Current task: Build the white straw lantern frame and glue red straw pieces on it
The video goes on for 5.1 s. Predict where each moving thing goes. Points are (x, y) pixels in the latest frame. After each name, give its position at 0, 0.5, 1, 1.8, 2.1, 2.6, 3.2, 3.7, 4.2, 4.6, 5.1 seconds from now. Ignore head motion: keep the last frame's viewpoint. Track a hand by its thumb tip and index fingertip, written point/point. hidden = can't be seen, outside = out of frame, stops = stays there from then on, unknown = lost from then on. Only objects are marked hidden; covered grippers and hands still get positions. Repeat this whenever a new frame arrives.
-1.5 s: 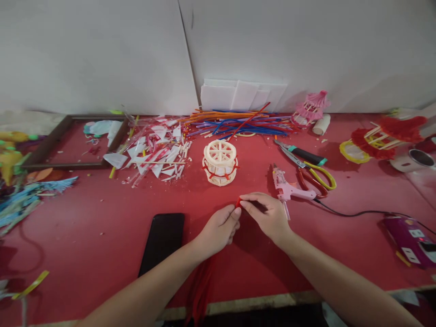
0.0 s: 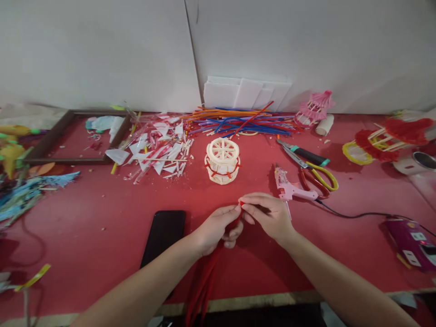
left hand: (244, 206)/(249, 222) (245, 205)/(238, 207) (246, 206)/(239, 207) (247, 211)/(243, 209) (244, 206)/(246, 206) (245, 210)/(242, 205) (244, 211)/(238, 210) (245, 211)/(238, 212) (244, 209)/(236, 212) (246, 211)/(238, 212) (247, 214)/(238, 215)
right hand: (245, 204)/(239, 202) (246, 201)/(243, 195) (246, 202)/(243, 201) (246, 203)/(242, 200) (248, 204)/(241, 201) (247, 205)/(241, 202) (246, 206)/(242, 205) (247, 210)/(238, 203) (247, 209)/(239, 204) (246, 205)/(244, 209) (245, 207)/(245, 212)

